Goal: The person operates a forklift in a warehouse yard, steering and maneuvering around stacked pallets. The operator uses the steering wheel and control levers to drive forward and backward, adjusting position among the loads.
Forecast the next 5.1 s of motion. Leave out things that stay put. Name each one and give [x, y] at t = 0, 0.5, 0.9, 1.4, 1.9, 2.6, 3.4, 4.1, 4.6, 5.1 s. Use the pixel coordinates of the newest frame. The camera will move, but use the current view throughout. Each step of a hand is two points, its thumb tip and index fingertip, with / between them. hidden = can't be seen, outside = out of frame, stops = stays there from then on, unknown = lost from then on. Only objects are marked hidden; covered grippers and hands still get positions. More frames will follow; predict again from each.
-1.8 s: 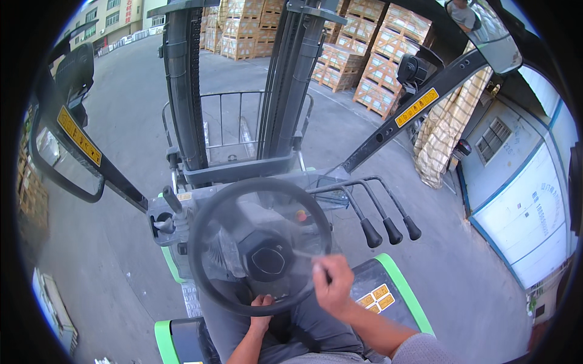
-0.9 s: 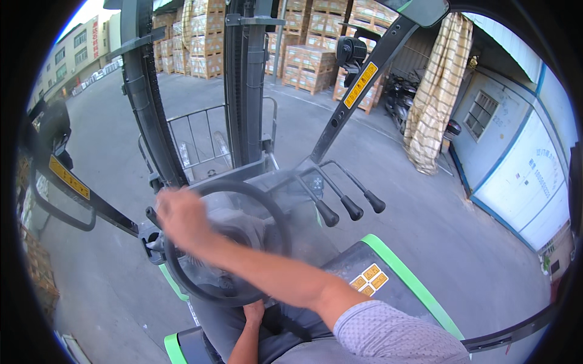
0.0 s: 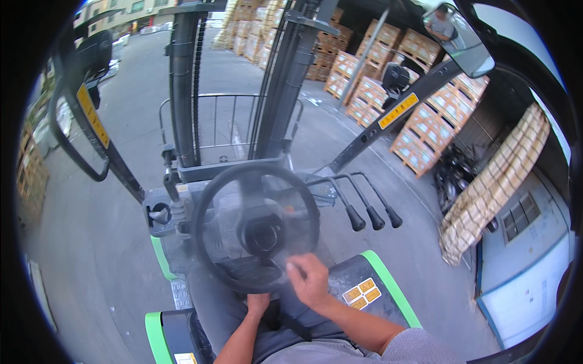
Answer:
black steering wheel: [257, 228] [296, 221] [302, 208] [312, 200] [314, 173] [312, 165] [273, 142] [227, 137] [203, 135] [197, 133]
left hand: [268, 285]/[267, 282] [281, 266]/[280, 268] [293, 251]/[290, 251] [293, 246]/[291, 248] [289, 235]/[287, 233] [289, 230]/[284, 224] [254, 217]/[252, 216] [218, 205]/[217, 207] [201, 193]/[200, 194] [197, 184]/[195, 187]
right hand: [290, 265]/[290, 260] [264, 174]/[263, 171] [321, 234]/[321, 229] [332, 175]/[330, 172] [297, 139]/[295, 136] [282, 151]/[284, 151] [300, 131]/[299, 129] [248, 148]/[249, 145] [193, 100]/[194, 100] [168, 153]/[170, 147]

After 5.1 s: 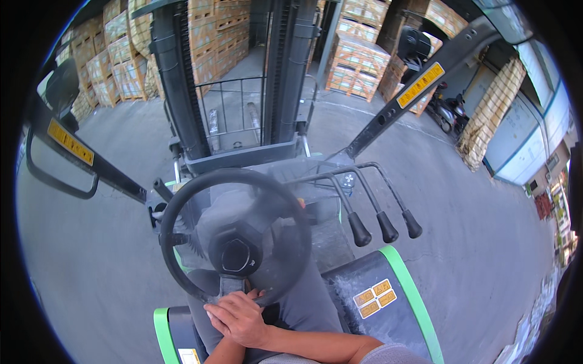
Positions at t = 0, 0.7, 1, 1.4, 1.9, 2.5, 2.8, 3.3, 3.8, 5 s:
black steering wheel: [236, 239] [225, 230] [234, 240] [257, 244] [262, 244] [259, 244] [257, 243] [262, 243] [263, 242] [267, 241]
left hand: [262, 290]/[259, 294] [241, 247]/[240, 253] [197, 234]/[199, 240] [191, 226]/[195, 233] [194, 221]/[201, 232] [195, 221]/[201, 231] [194, 221]/[200, 229] [195, 222]/[203, 231] [196, 221]/[203, 230] [198, 223]/[207, 234]
right hand: [211, 312]/[208, 304] [156, 212]/[159, 211] [165, 230]/[166, 227] [177, 253]/[175, 243] [262, 291]/[260, 288] [286, 205]/[289, 199] [187, 209]/[187, 201] [230, 302]/[227, 296] [217, 295]/[211, 291] [275, 294]/[275, 289]

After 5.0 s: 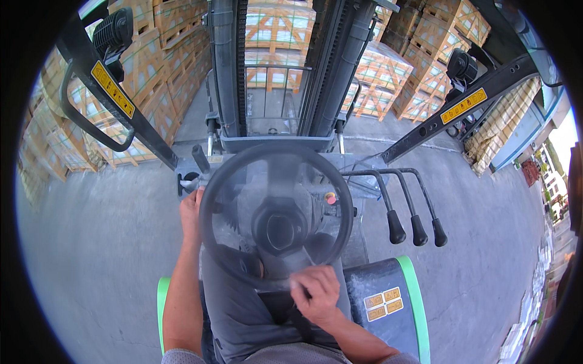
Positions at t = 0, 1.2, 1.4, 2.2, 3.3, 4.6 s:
black steering wheel: [277, 217] [289, 222] [291, 218] stops
left hand: [200, 187]/[208, 201] [211, 191]/[216, 203] [212, 190]/[217, 203] [214, 192]/[218, 202] [211, 209]/[219, 215] [213, 207]/[220, 214]
right hand: [293, 281]/[295, 275] [353, 200]/[355, 196] [355, 202]/[357, 198] [357, 201]/[359, 197] [419, 201]/[423, 196] [404, 228]/[406, 222]

